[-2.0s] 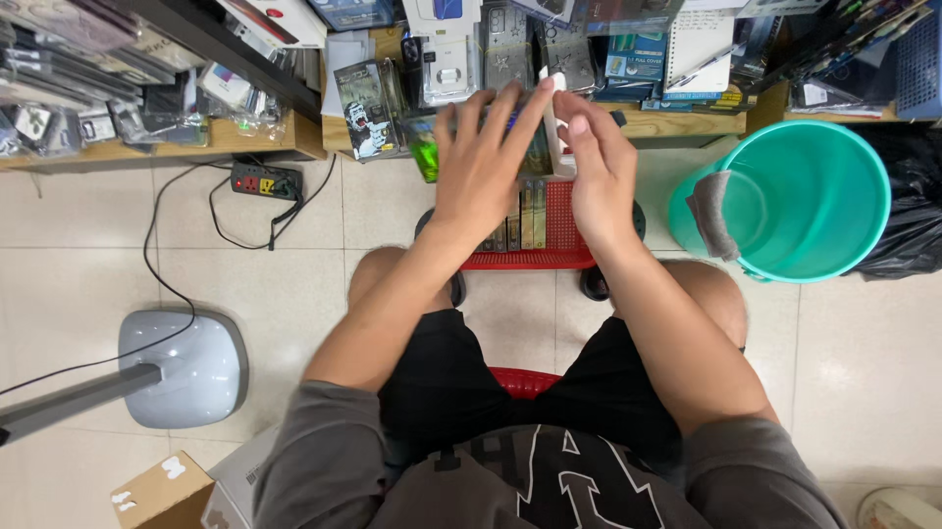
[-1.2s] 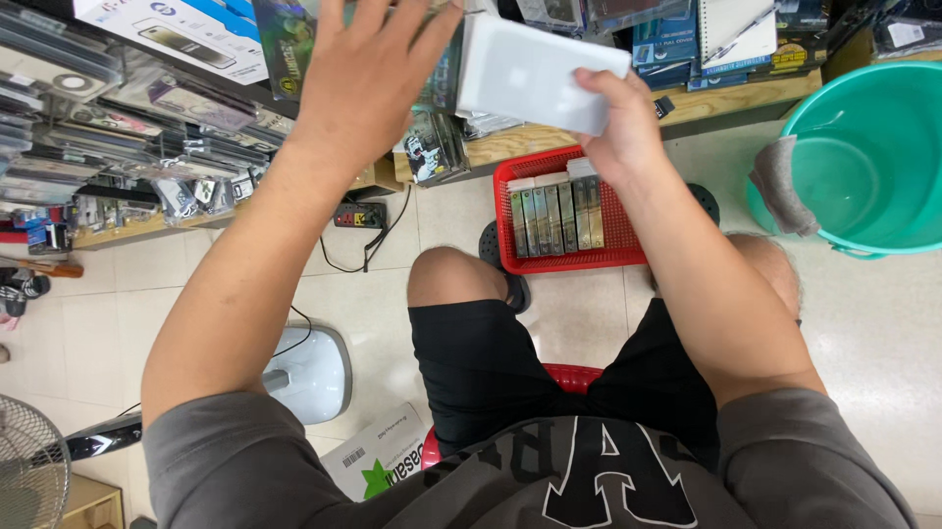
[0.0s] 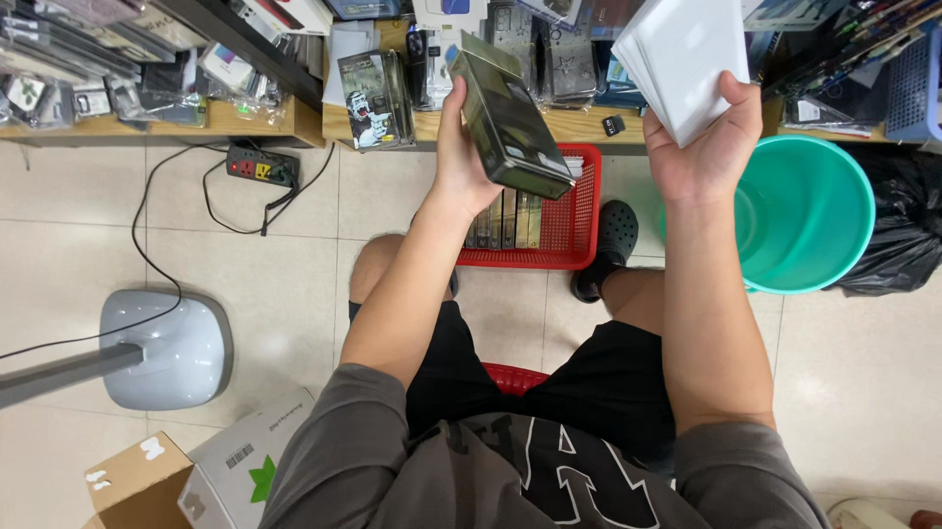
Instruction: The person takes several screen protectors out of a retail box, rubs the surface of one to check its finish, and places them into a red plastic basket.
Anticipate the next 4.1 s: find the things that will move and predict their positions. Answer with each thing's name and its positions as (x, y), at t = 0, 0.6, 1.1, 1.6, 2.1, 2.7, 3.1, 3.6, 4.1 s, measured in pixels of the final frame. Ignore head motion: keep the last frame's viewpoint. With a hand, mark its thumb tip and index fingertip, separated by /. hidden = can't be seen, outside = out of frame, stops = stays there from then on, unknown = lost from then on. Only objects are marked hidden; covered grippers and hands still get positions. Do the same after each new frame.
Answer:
colorful retail box: (511, 121) (490, 147) (547, 152) (542, 162) (561, 206) (548, 225) stops
stack of white-sleeved screen protectors: (686, 62) (683, 67) (698, 72) (683, 96) (649, 94) (593, 130) (566, 174) (567, 138) (558, 142)
left hand: (461, 80)/(516, 96) (455, 98)/(539, 82) (535, 122)/(518, 76) (530, 160)/(517, 155) (552, 208)/(541, 198) (558, 137)/(559, 156) (552, 190)/(597, 172) (555, 170)/(569, 136) (551, 170)/(557, 134)
right hand: (721, 83)/(708, 60) (719, 88)/(702, 65) (737, 89)/(723, 66) (723, 85)/(713, 69) (713, 87)/(705, 71) (639, 118)/(647, 102) (592, 120)/(617, 81) (578, 133)/(636, 56) (574, 143)/(623, 76)

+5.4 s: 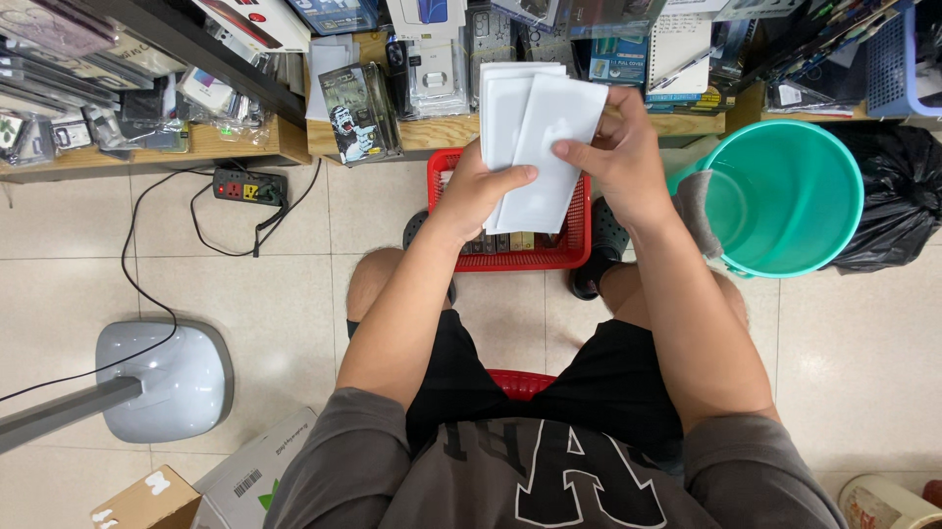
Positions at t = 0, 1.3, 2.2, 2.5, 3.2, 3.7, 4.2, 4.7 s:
stack of white-sleeved screen protectors: (536, 147) (551, 111) (546, 119) (542, 118) (543, 115) (535, 120) (548, 124) (551, 136)
left hand: (536, 172)/(536, 136) (491, 123)/(499, 121) (497, 131)/(514, 126) (516, 136)/(520, 124) (498, 118)/(498, 134) (510, 132)/(507, 128) (526, 143)/(517, 123) (536, 155)/(524, 129)
right hand: (556, 145)/(590, 105) (616, 98)/(620, 96) (596, 103)/(604, 97) (594, 106)/(596, 98) (612, 100)/(617, 91) (597, 106)/(592, 97) (606, 101)/(609, 106) (568, 113)/(581, 117)

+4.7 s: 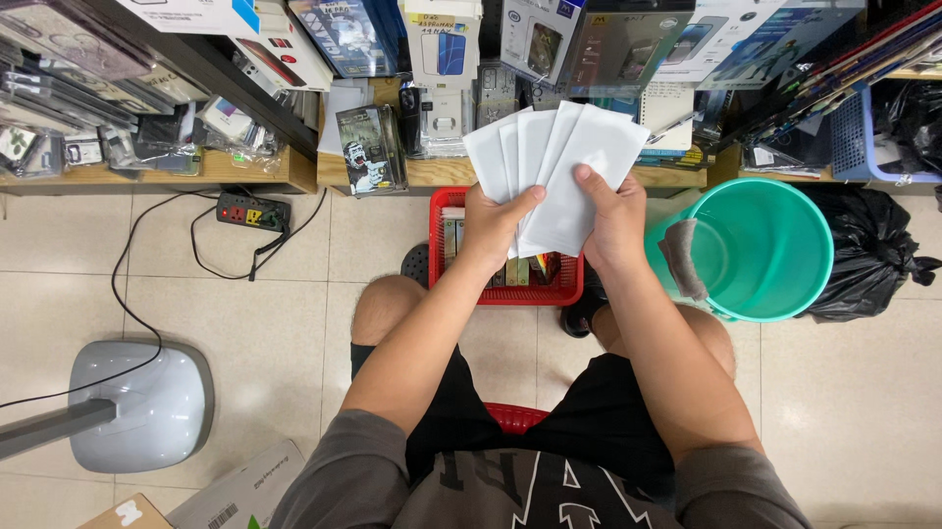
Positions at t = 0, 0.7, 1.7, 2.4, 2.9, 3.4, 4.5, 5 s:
stack of white-sleeved screen protectors: (556, 176) (550, 167) (540, 174) (545, 177) (552, 179) (543, 194) (541, 219) (488, 200)
left hand: (543, 192)/(532, 169) (528, 169)/(521, 158) (514, 157)/(523, 185) (514, 158)/(533, 182) (520, 163)/(544, 174) (527, 175)/(544, 165) (574, 242)/(576, 196) (502, 183)/(487, 128)
right hand: (573, 157)/(584, 161) (580, 148)/(581, 152) (578, 156)/(579, 159) (574, 159)/(575, 162) (569, 161)/(572, 162) (544, 165)/(548, 169) (542, 182)/(513, 196) (522, 189)/(504, 213)

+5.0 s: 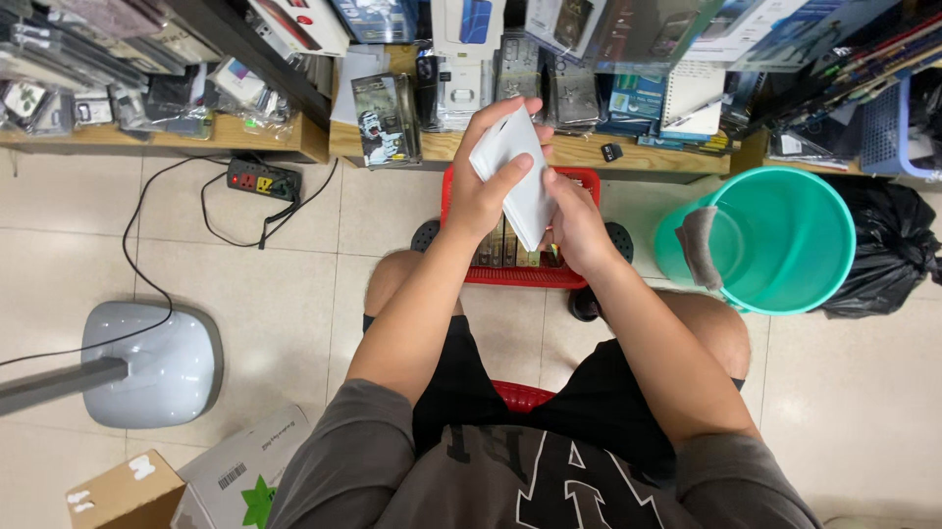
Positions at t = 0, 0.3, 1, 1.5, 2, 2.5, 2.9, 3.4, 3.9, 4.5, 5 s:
stack of white-sleeved screen protectors: (515, 176) (519, 149) (540, 160) (508, 211) (512, 213) (500, 227) stops
white protector sleeve: hidden hidden hidden hidden hidden hidden (508, 138) (518, 109) (514, 99) (513, 96) (501, 137)
left hand: (531, 159)/(518, 101) (533, 164)/(541, 129) (489, 125)/(478, 99) (504, 113)/(504, 96) (504, 128)/(506, 118) (466, 113)/(472, 101) (467, 109)/(444, 85) (525, 110)/(539, 103) (502, 91)/(532, 89) (498, 93)/(519, 90) (453, 80)/(532, 80)
right hand: (547, 168)/(525, 192) (556, 170)/(542, 165) (536, 186)/(541, 179) (495, 242)/(504, 241) (504, 246)/(519, 245) (510, 263)/(519, 265) (516, 170)/(523, 169) (629, 132)/(629, 135) (667, 104)/(683, 144) (522, 187)/(538, 139) (511, 216)/(527, 180)

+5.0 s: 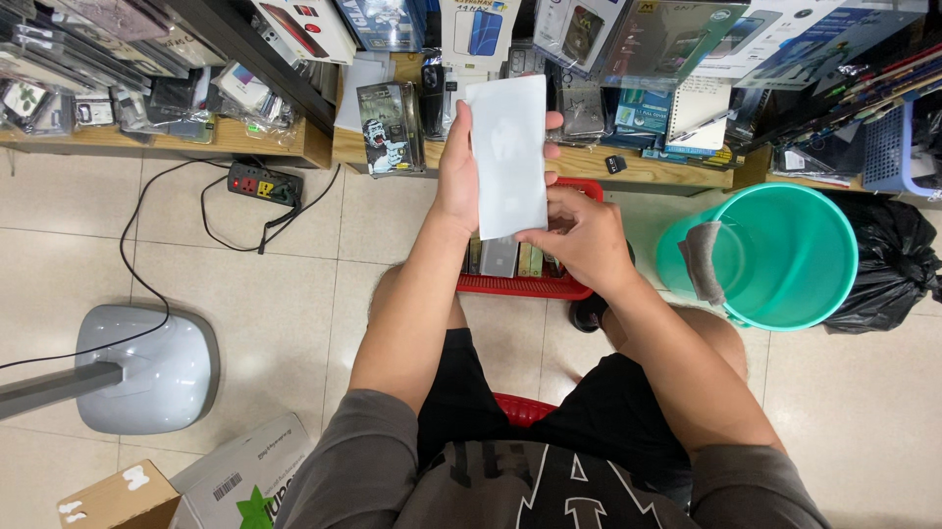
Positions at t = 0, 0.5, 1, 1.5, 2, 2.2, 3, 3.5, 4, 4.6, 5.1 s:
white protector sleeve: (509, 157) (541, 184) (580, 232) (575, 244) (558, 276) (549, 278) (547, 212) (526, 178) (541, 193) (534, 204) (510, 161)
black glass screen protector: hidden (553, 108) (610, 174) (695, 142) (584, 212) (575, 215) (563, 207) (529, 169) (550, 188) (549, 197) (514, 166)
left hand: (462, 101)/(542, 102) (507, 128)/(577, 155) (582, 177)/(624, 208) (589, 207)/(618, 227) (567, 158)/(623, 195) (561, 160)/(614, 193) (540, 158)/(594, 176) (490, 122)/(562, 127) (520, 142)/(592, 151) (525, 152)/(581, 152) (473, 123)/(516, 85)
right hand: (517, 236)/(534, 199) (617, 161)/(603, 149) (627, 165)/(623, 168) (773, 109)/(767, 99) (615, 143)/(618, 155) (606, 149)/(609, 162) (611, 208)/(583, 150) (560, 235)/(525, 200) (633, 206)/(602, 150) (534, 258)/(528, 181) (502, 305)/(480, 248)

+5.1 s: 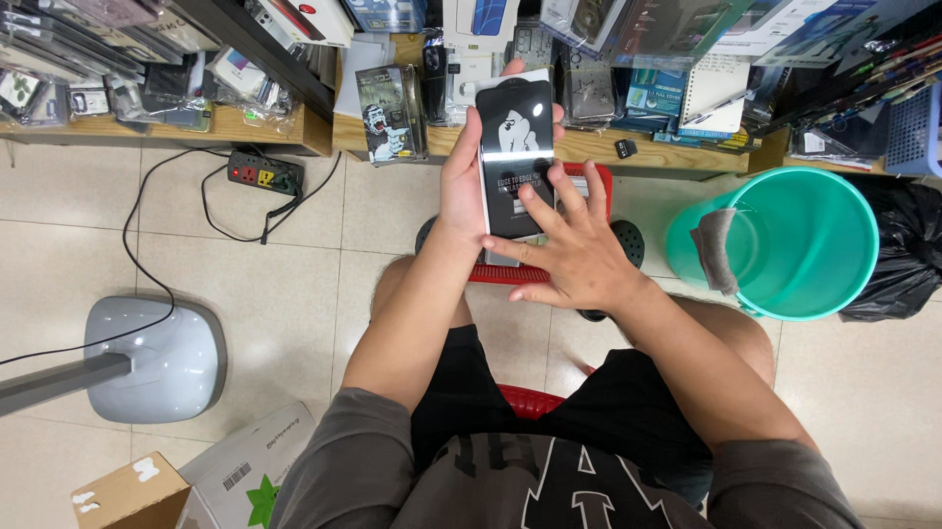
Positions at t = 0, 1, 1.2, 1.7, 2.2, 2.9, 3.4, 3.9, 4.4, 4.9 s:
white protector sleeve: (514, 151) (555, 214) (542, 203) (511, 164) (501, 161) (487, 158) (528, 179) (552, 205) (551, 197) (551, 194)
black glass screen protector: (518, 157) (566, 218) (550, 212) (513, 176) (510, 172) (496, 166) (533, 190) (559, 215) (556, 206) (557, 203)
left hand: (474, 111)/(521, 70) (539, 160)/(591, 142) (525, 148)/(578, 128) (468, 117)/(526, 87) (460, 116)/(518, 83) (439, 109)/(496, 71) (492, 129)/(553, 101) (541, 155)/(594, 157) (525, 149)/(577, 147) (526, 147)/(587, 151)
right hand: (506, 302)/(483, 243) (560, 237)/(558, 147) (529, 261)/(521, 175) (503, 314)/(480, 253) (506, 284)/(490, 220) (553, 256)/(534, 191) (558, 250)/(538, 179) (554, 253)/(545, 172) (564, 231)/(580, 146) (583, 206)/(609, 121)

